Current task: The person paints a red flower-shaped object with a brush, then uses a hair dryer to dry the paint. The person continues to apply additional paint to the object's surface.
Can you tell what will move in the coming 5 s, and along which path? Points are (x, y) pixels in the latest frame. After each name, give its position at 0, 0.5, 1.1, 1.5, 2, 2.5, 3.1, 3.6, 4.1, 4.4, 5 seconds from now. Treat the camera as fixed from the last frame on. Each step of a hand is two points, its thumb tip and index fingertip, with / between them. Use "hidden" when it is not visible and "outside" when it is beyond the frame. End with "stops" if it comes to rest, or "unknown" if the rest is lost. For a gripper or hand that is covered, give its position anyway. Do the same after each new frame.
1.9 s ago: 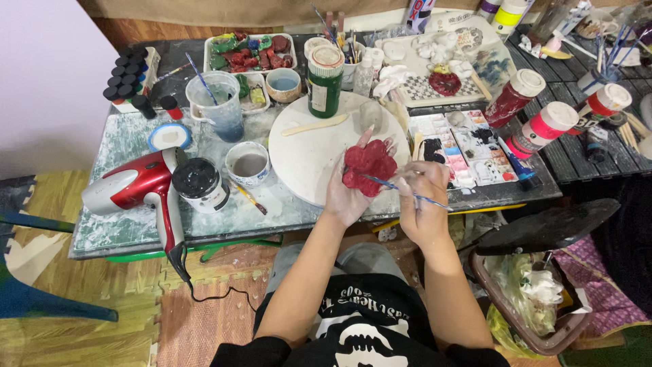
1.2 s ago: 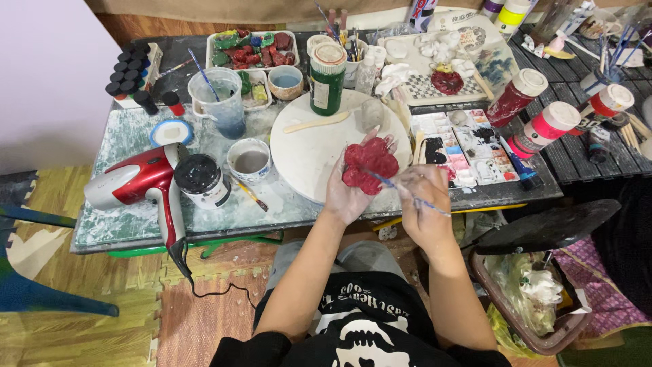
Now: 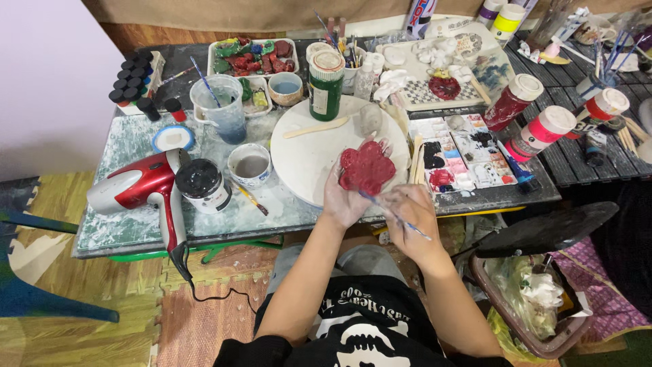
red flower-shaped clay piece: (366, 168) (365, 169) (367, 168) (368, 172) (368, 172) (366, 170) (350, 166) (351, 167) (356, 171) stops
thin blue paintbrush: (395, 216) (400, 212) (400, 209) (412, 189) (409, 186) (451, 185) (465, 179) (462, 181) (414, 187) (407, 183) (393, 200)
left hand: (343, 154)/(373, 137) (342, 155)/(372, 141) (342, 156)/(372, 146) (345, 157)/(377, 147) (345, 158)/(379, 149) (343, 157)/(373, 146) (326, 157)/(354, 142) (327, 158)/(354, 144) (329, 160)/(361, 148) (332, 158)/(363, 143) (328, 157)/(361, 140)
right hand: (387, 209)/(388, 205) (389, 203)/(387, 197) (394, 205)/(394, 199) (407, 179)/(403, 178) (392, 174)/(392, 170) (457, 172)/(445, 175) (462, 175)/(461, 179) (462, 172)/(462, 181) (403, 174)/(401, 172) (400, 173)/(395, 171) (383, 191)/(382, 188)

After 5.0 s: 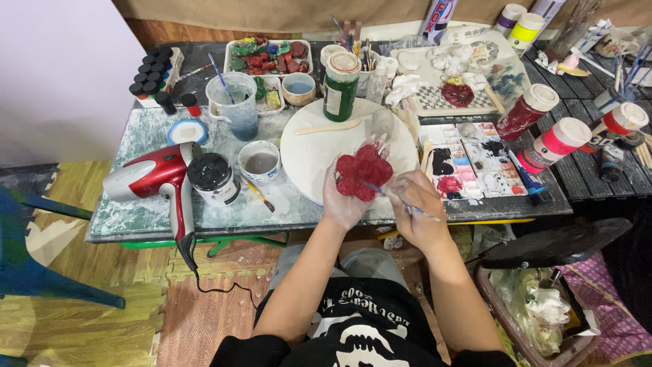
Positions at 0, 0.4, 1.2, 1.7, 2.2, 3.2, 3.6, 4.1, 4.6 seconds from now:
thin blue paintbrush: (399, 201) (402, 207) (424, 186) (416, 200) (421, 190) (479, 189) (464, 189) (415, 181) (423, 181)
right hand: (390, 192)/(390, 189) (392, 197)/(383, 195) (418, 177)/(416, 179) (409, 191)/(408, 186) (415, 184)/(412, 178) (477, 183)/(472, 188) (471, 181)/(459, 182) (412, 176)/(409, 171) (419, 174)/(414, 171)

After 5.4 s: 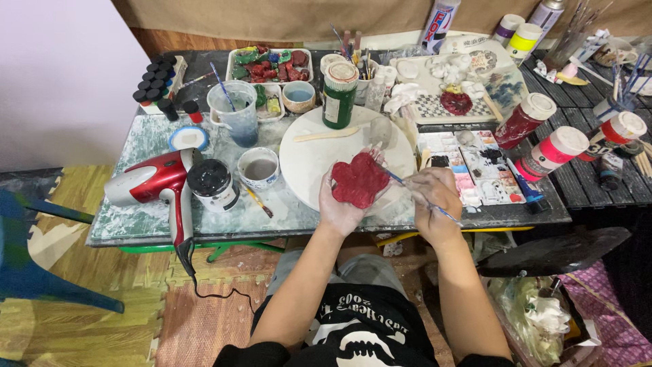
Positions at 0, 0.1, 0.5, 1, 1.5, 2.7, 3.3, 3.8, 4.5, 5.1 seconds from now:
red flower-shaped clay piece: (360, 180) (360, 181) (360, 180) (360, 181) (362, 179) (358, 176) (369, 177) (375, 177) (495, 209) (545, 263)
thin blue paintbrush: (420, 196) (418, 199) (429, 198) (424, 199) (421, 208) (462, 216) (474, 198) (477, 198) (534, 284) (576, 349)
left hand: (335, 165)/(367, 151) (336, 166)/(367, 151) (335, 165)/(368, 150) (337, 166)/(369, 151) (336, 165)/(368, 151) (331, 165)/(362, 149) (344, 164)/(375, 148) (351, 163)/(381, 147) (470, 182)/(513, 185) (527, 232)/(577, 245)
right hand: (411, 186)/(412, 187) (410, 187)/(409, 188) (420, 185)/(418, 184) (419, 184)/(419, 186) (417, 192)/(416, 194) (457, 199)/(444, 205) (473, 190)/(473, 196) (481, 193)/(479, 193) (541, 281)/(533, 279) (581, 340)/(571, 333)

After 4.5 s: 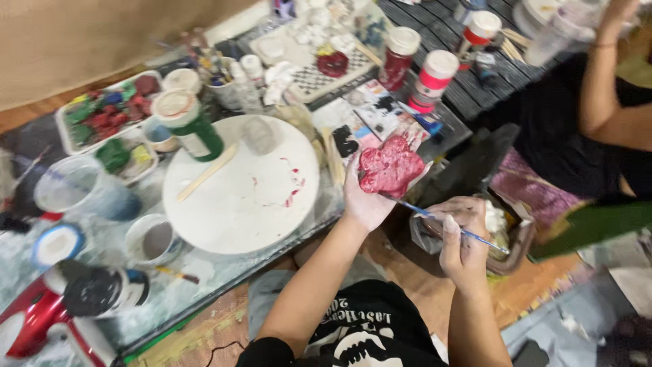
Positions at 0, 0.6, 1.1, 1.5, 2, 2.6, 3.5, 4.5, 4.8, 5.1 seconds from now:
red flower-shaped clay piece: (389, 166) (449, 193) (449, 198) (449, 197) (442, 195) (417, 180) (292, 181) (217, 195) (222, 193) (223, 194)
thin blue paintbrush: (444, 223) (496, 261) (511, 269) (507, 271) (504, 269) (496, 261) (377, 206) (378, 154) (366, 158) (366, 158)
left hand: (358, 150)/(394, 136) (424, 172)/(465, 165) (424, 176)/(461, 171) (423, 176)/(458, 171) (417, 175)/(451, 170) (392, 163)/(428, 146) (254, 178)/(282, 144) (180, 200)/(197, 163) (188, 199)/(206, 165) (189, 200)/(205, 163)
right hand: (448, 219)/(442, 219) (496, 252)/(488, 248) (510, 257)/(506, 254) (509, 260)/(504, 259) (502, 258)/(499, 254) (488, 242)/(482, 240) (364, 196)/(358, 200) (374, 145)/(378, 153) (361, 155)/(364, 157) (362, 158)/(364, 158)

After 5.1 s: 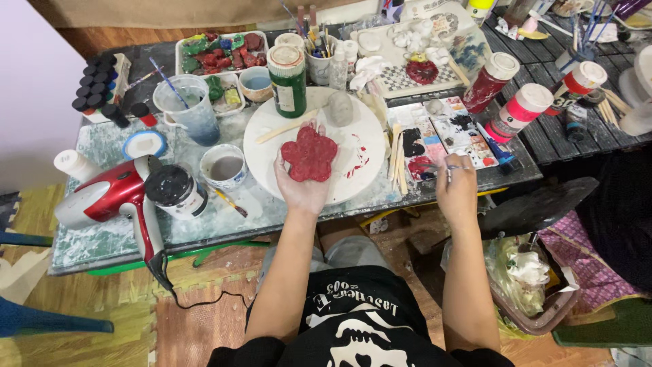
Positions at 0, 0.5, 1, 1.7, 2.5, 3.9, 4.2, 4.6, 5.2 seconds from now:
red flower-shaped clay piece: (309, 154) (318, 159) (320, 162) stops
thin blue paintbrush: (446, 167) (406, 202) (369, 212) (357, 196) (367, 215) (489, 168) (460, 169) (445, 170) (384, 179)
left hand: (281, 149)/(304, 122) (287, 149)/(316, 122) (289, 152)/(318, 126) stops
right hand: (443, 166)/(444, 167) (412, 198)/(403, 192) (361, 205)/(357, 201) (358, 189)/(353, 189) (363, 206)/(363, 207) (495, 163)/(487, 165) (461, 161)/(458, 169) (445, 164)/(443, 172) (379, 172)/(379, 173)

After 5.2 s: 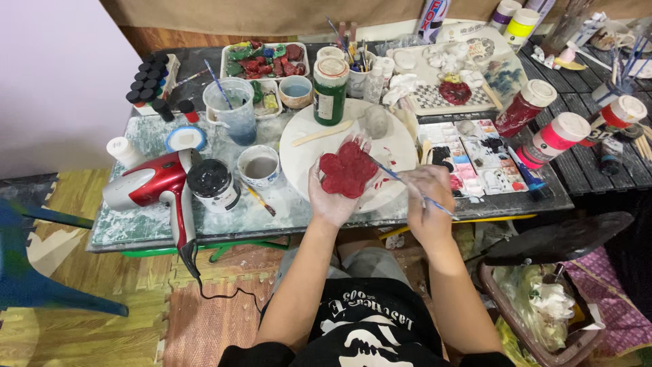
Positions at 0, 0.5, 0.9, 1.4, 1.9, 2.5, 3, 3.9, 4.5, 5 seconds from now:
thin blue paintbrush: (413, 188) (408, 191) (398, 179) (391, 173) (383, 199) (403, 186) (424, 190) (496, 187) (479, 188) (437, 208)
right hand: (409, 180)/(408, 181) (394, 180)/(393, 177) (397, 173)/(393, 172) (395, 167)/(390, 169) (381, 198)/(379, 193) (397, 182)/(396, 179) (416, 184)/(408, 183) (505, 180)/(503, 185) (478, 182)/(474, 187) (444, 201)/(436, 204)

